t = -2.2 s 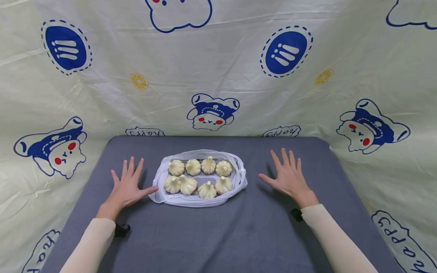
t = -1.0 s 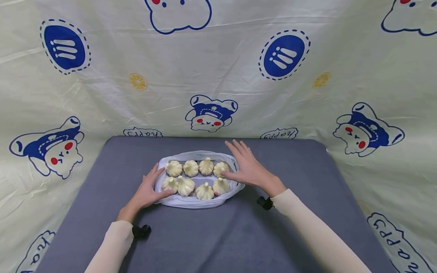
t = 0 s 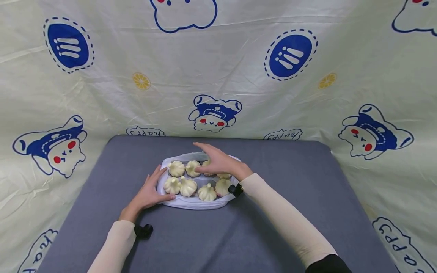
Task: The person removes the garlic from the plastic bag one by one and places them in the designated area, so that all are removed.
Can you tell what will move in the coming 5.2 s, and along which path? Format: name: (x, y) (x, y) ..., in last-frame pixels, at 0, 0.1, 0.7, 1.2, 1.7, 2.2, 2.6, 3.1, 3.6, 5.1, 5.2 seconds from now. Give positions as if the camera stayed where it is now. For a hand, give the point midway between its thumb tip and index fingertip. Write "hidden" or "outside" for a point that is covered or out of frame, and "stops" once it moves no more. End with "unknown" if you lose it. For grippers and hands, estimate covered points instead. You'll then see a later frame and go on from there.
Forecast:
white garlic bulb: (193, 168) (193, 168) (193, 168) (193, 170) (192, 173) (192, 173) (193, 173) (194, 167) (212, 161) (257, 160) (257, 161)
right hand: (202, 156) (201, 158) (198, 164) (199, 169) (199, 171) (200, 171) (200, 170) (204, 164) (222, 160) (268, 160) (268, 161)

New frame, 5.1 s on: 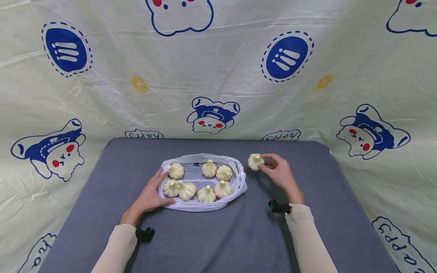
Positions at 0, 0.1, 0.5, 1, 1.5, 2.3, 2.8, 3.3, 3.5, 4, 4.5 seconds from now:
white garlic bulb: (255, 161) (256, 162) (254, 169) (253, 170) (251, 170) stops
right hand: (267, 161) (267, 162) (265, 167) (264, 169) (261, 169) (257, 164) (243, 159) (225, 156) (217, 155) (202, 154) (191, 156)

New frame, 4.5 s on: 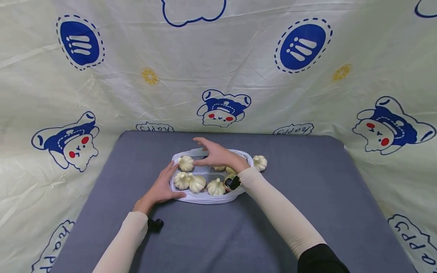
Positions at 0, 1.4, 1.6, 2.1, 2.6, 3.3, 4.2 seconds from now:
white garlic bulb: (186, 164) (188, 164) (189, 164) (189, 164) (189, 165) (191, 162) (212, 161)
right hand: (201, 150) (198, 160) (199, 160) (199, 161) (200, 162) (203, 162) (225, 161)

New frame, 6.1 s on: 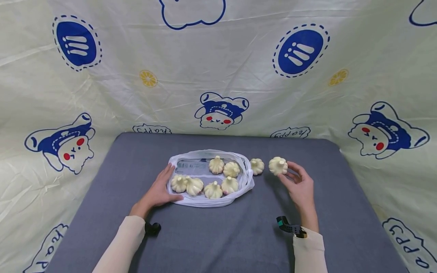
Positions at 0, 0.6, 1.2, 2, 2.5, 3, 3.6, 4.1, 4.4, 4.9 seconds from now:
right hand: (288, 168) (284, 167) (282, 168) (282, 168) (285, 166) (276, 160) (254, 160) (229, 161) (214, 165) (202, 172)

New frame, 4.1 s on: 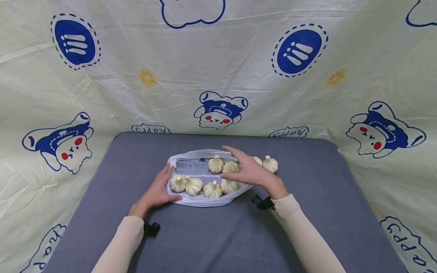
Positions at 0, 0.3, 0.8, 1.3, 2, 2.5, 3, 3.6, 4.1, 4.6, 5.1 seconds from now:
white garlic bulb: (193, 186) (193, 186) (193, 186) (193, 186) (193, 186) (193, 184) (195, 177) (207, 163) (229, 156) (258, 157) (282, 159)
right hand: (229, 160) (213, 165) (201, 172) (199, 178) (201, 182) (201, 181) (204, 173) (218, 161) (241, 154) (269, 155) (292, 158)

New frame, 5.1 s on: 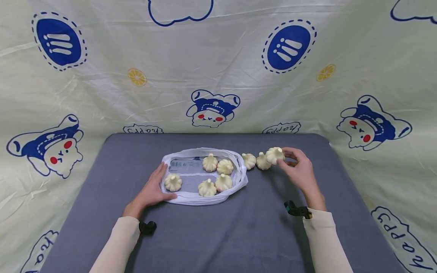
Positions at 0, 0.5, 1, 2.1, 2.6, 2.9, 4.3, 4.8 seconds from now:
white garlic bulb: (275, 155) (285, 155) (285, 160) (278, 161) (278, 160) (279, 158) hidden (277, 159)
right hand: (285, 154) (294, 154) (295, 157) (288, 160) (288, 161) (289, 160) (265, 151) (227, 159)

